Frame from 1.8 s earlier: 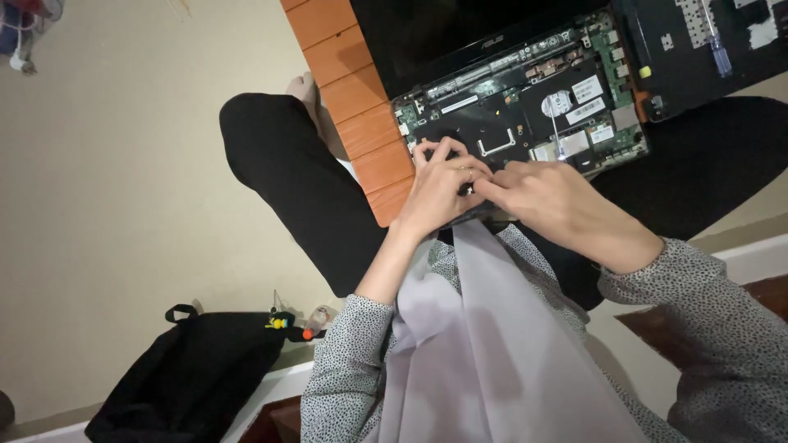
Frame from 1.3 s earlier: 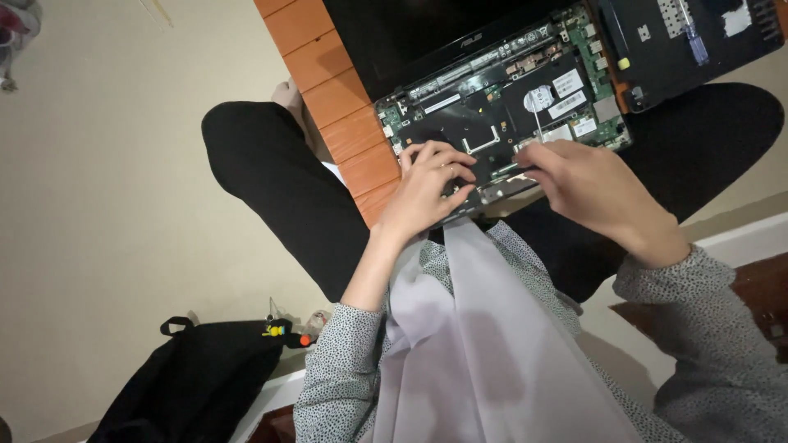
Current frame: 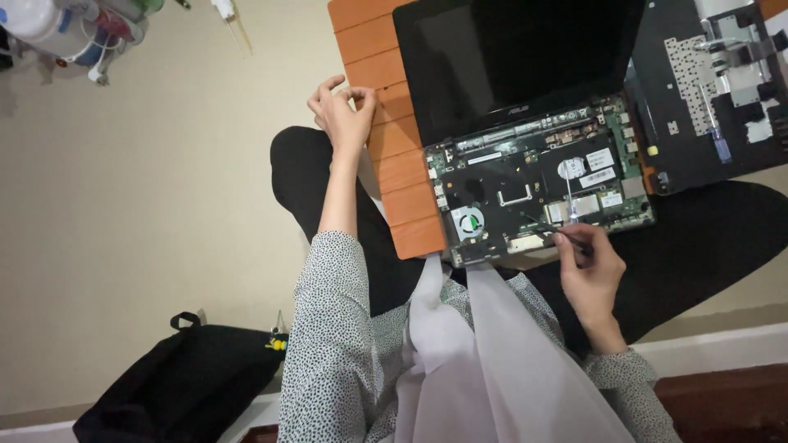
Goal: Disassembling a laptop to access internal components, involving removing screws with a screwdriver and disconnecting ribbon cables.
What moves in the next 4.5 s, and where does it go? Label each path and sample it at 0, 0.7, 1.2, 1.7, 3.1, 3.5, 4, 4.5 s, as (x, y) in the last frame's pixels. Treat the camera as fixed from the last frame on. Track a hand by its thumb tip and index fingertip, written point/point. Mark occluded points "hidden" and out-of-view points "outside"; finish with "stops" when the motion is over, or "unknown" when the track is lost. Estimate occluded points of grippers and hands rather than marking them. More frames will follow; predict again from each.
purple-handled screwdriver: (571, 203) (571, 203) (571, 203) (571, 203) (574, 208) (630, 225) (566, 209) (563, 204)
black tool with blue end: (561, 234) (604, 216) (570, 261) (587, 246) (561, 204) stops
left hand: (371, 94)/(369, 107) (438, 162)/(470, 133) (511, 279)/(533, 246) (482, 239)/(490, 222) (449, 226)/(458, 196) (451, 241)/(452, 227) (484, 214)/(495, 205) (487, 209)/(497, 201)
right hand: (557, 240)/(567, 230) (596, 221)/(565, 238) (476, 292)/(484, 264) (550, 247)/(549, 242) (585, 222)/(566, 207) (604, 213)/(616, 206) (550, 206)/(556, 204) (548, 205)/(549, 203)

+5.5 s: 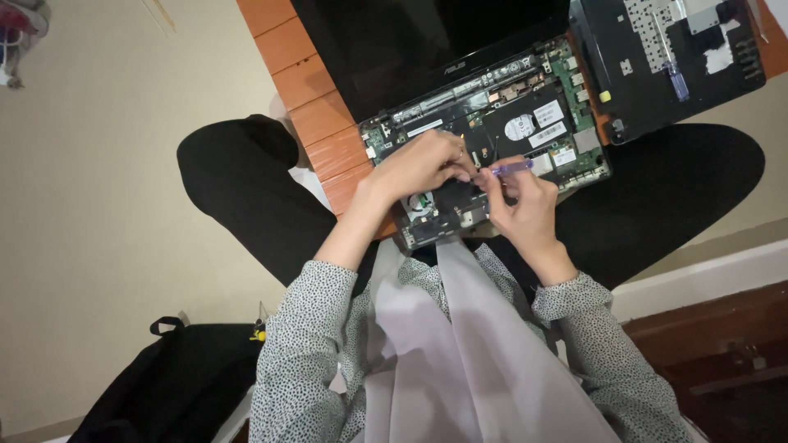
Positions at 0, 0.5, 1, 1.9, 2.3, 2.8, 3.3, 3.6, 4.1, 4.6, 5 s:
purple-handled screwdriver: (504, 170) (491, 161) (458, 168) (506, 170) (485, 175) (459, 171) (476, 189) (524, 187) (503, 181) (481, 187) (479, 186)
left hand: (465, 178)/(466, 177) (463, 181)/(459, 178) (464, 186)/(443, 182) (467, 185)/(455, 185) (465, 188)/(462, 188) (465, 189)/(449, 179) (468, 195)/(456, 183) (437, 192)/(422, 149) (402, 168)/(373, 138) (395, 168)/(372, 137) (395, 168)/(375, 137)
right hand: (486, 168)/(490, 174) (481, 164)/(481, 169) (464, 162)/(462, 175) (487, 175)/(490, 180) (483, 174)/(483, 185) (460, 185)/(463, 170) (477, 180)/(468, 189) (506, 196)/(506, 188) (519, 187)/(516, 193) (494, 199)/(490, 188) (491, 194)/(493, 192)

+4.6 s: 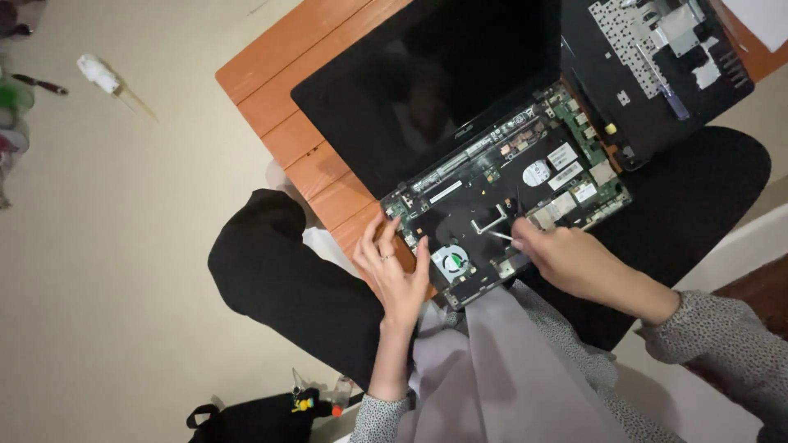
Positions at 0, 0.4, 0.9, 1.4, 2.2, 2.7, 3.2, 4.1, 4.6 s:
right hand: (525, 249)/(516, 236) (522, 247)/(520, 241) (515, 240)/(515, 238) (513, 245)/(508, 254) (498, 241)/(503, 247) (519, 256)/(526, 253) (507, 243)/(504, 260) (504, 243)/(506, 229) (505, 247)/(497, 261)

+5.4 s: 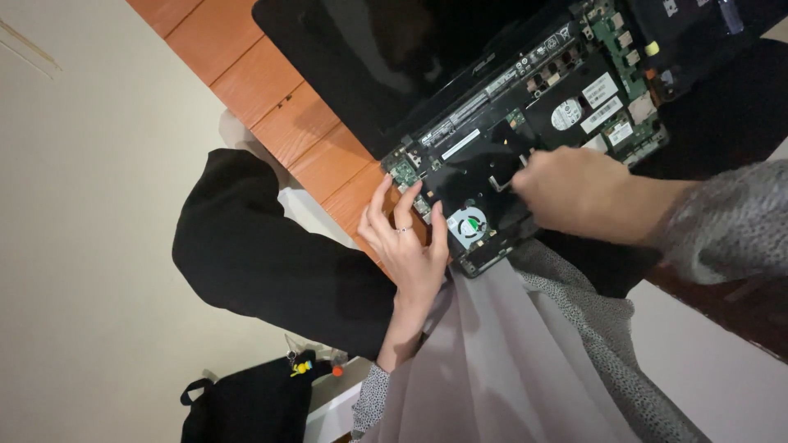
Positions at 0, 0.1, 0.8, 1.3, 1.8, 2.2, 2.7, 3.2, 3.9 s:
right hand: (537, 198)/(541, 195) (530, 197)/(539, 195) (544, 201)/(530, 208) (533, 198)/(522, 196) (536, 192)/(530, 189) (544, 202)/(549, 200) (551, 202)/(540, 211) (534, 197)/(523, 216) (535, 194)/(525, 213)

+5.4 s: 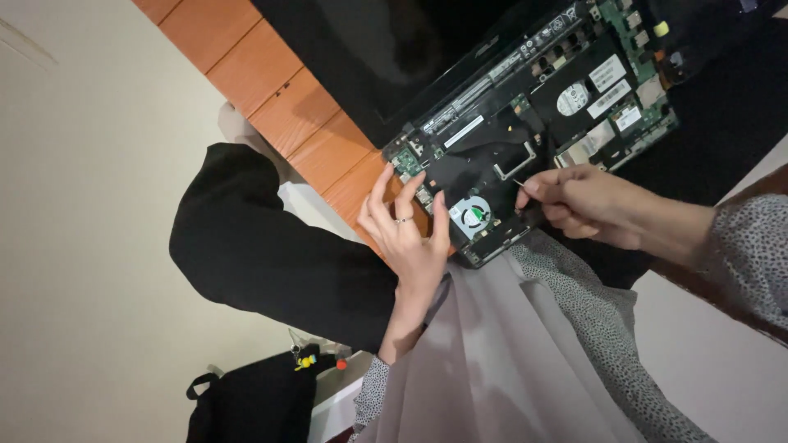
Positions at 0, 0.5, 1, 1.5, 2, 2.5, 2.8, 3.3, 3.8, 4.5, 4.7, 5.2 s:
purple-handled screwdriver: (522, 185) (524, 181) (544, 159) (570, 131) stops
black tool with blue end: (549, 150) hidden hidden hidden (581, 149) (567, 164) (564, 168) (544, 176) (544, 169) (549, 175) (541, 179) (553, 177)
left hand: (440, 196)/(422, 173) (441, 197)/(423, 176) (438, 192)/(424, 176) (441, 195)/(423, 176) (446, 191)/(428, 174) (444, 187)/(427, 171) (445, 187)/(449, 173) (519, 183)/(519, 179) (519, 177)/(512, 173) (512, 179)/(509, 173) (513, 178)/(508, 173) (510, 166)/(496, 159)
right hand: (535, 184)/(522, 206) (542, 186)/(540, 199) (559, 185)/(557, 181) (574, 144)/(545, 131) (558, 162)/(563, 141) (546, 170)/(562, 158) (545, 170)/(551, 162) (538, 171)/(529, 167) (541, 169)/(530, 173) (551, 160)/(540, 167) (538, 166)/(536, 171) (535, 183)/(529, 186)

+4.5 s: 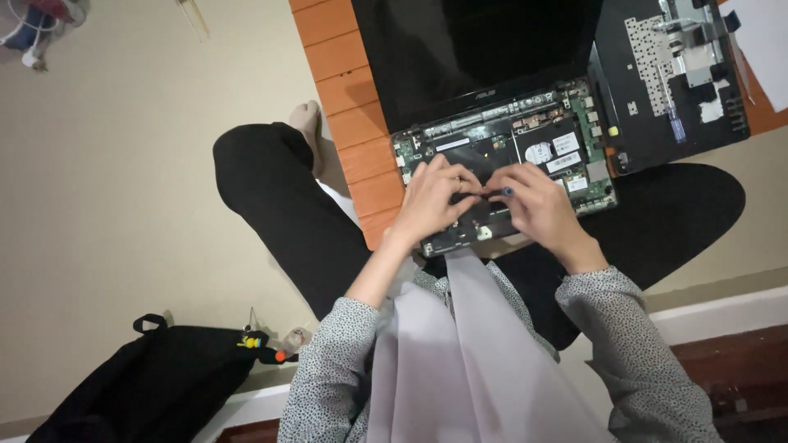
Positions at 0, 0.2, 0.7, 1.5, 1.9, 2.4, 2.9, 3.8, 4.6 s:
black tool with blue end: (496, 192) (490, 194) (496, 187) (494, 182) (493, 186) (493, 193) (498, 195) (498, 188) (552, 190)
left hand: (475, 202)/(474, 197) (476, 202)/(474, 198) (480, 201)/(471, 191) (475, 201)/(471, 195) (474, 195)/(466, 187) (472, 199)/(469, 195) (472, 201)/(466, 195) (469, 195)/(465, 183) (480, 204)/(479, 182)
right hand: (501, 184)/(492, 187) (491, 186)/(489, 189) (484, 194)/(478, 193) (489, 192)/(482, 182) (480, 196)/(479, 190) (491, 198)/(481, 190) (483, 197)/(483, 197) (490, 190)/(484, 179) (538, 189)/(552, 182)

